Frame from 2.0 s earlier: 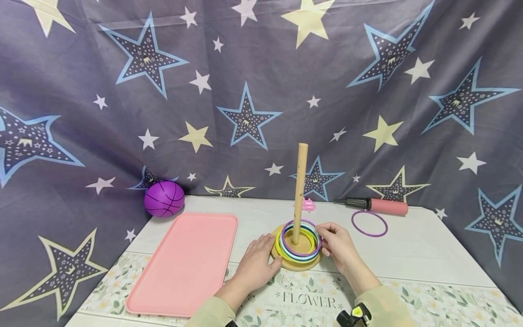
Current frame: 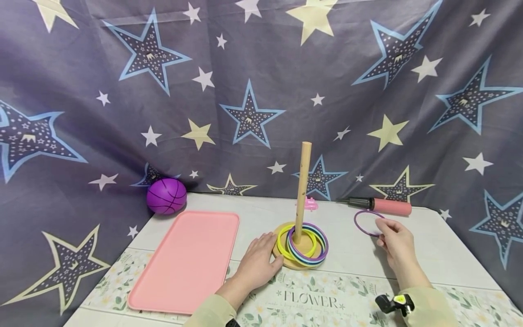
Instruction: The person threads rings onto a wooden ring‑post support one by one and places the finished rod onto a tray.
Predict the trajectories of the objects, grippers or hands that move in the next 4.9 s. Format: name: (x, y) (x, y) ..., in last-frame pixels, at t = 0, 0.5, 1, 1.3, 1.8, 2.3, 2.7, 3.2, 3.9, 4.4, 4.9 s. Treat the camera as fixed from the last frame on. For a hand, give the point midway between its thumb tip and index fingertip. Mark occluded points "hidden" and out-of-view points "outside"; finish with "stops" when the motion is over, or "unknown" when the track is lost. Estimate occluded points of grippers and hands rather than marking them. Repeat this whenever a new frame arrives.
purple plastic ring: (372, 223) (372, 223) (372, 223) (370, 223) (368, 230) (372, 237) (370, 236) (371, 227) (363, 187) (355, 171) (329, 155)
right hand: (369, 220) (379, 222) (381, 222) (379, 226) (379, 229) (378, 230) (378, 228) (378, 218) (372, 181) (363, 163) (338, 146)

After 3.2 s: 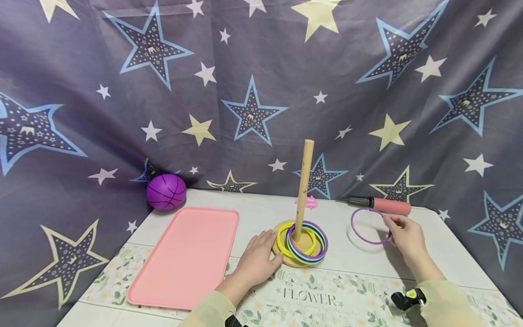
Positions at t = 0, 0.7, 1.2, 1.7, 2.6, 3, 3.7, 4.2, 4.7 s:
purple plastic ring: (371, 226) (366, 187) (357, 171) (332, 154) (311, 157) (309, 164) (307, 176) (310, 191) (311, 209)
right hand: (378, 217) (373, 181) (366, 162) (341, 145) (321, 151) (319, 156) (317, 169) (320, 183) (319, 200)

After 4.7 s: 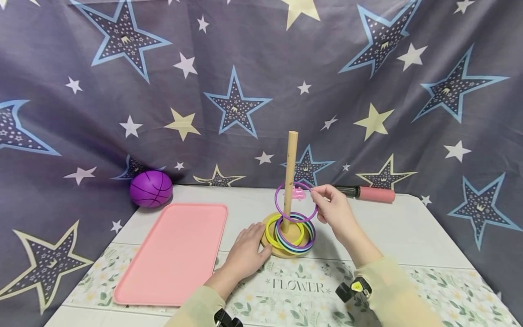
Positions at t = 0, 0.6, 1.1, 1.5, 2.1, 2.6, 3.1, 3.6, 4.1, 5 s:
purple plastic ring: (297, 202) (297, 214) (297, 220) (298, 224) stops
left hand: (262, 233) (262, 233) (262, 233) (262, 233) (262, 233) (263, 230) (262, 229) (246, 223) (211, 216) (163, 221)
right hand: (306, 193) (306, 205) (305, 210) (306, 215) (305, 219) (305, 219) (309, 209) (300, 193) (284, 187) (280, 192)

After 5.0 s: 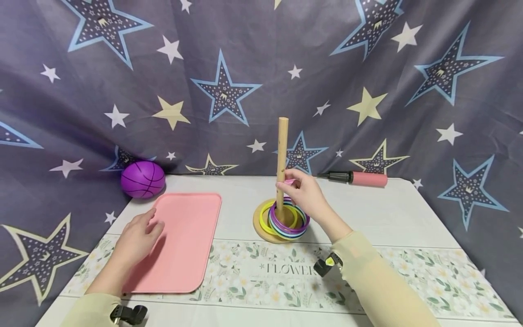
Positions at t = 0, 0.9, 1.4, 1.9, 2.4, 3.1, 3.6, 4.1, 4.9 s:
purple plastic ring: (289, 219) (289, 219) (289, 211) (282, 207) (270, 205) (246, 210) (233, 212) (227, 213) (223, 218)
purple plastic ring: (290, 215) (290, 215) (290, 209) (282, 204) (271, 202) (247, 207) (233, 208) (228, 209) (224, 214)
wooden ring post with stacked rings: (280, 189) (280, 189) (281, 183) (274, 173) (262, 167) (233, 172) (218, 174) (213, 180) (210, 187)
pink rectangular tray: (171, 242) (172, 242) (178, 240) (191, 237) (200, 236) stops
left hand: (155, 214) (136, 226) (141, 226) (154, 224) (166, 223) stops
right hand: (273, 181) (273, 181) (273, 175) (265, 166) (253, 162) (224, 166) (209, 168) (203, 172) (199, 177)

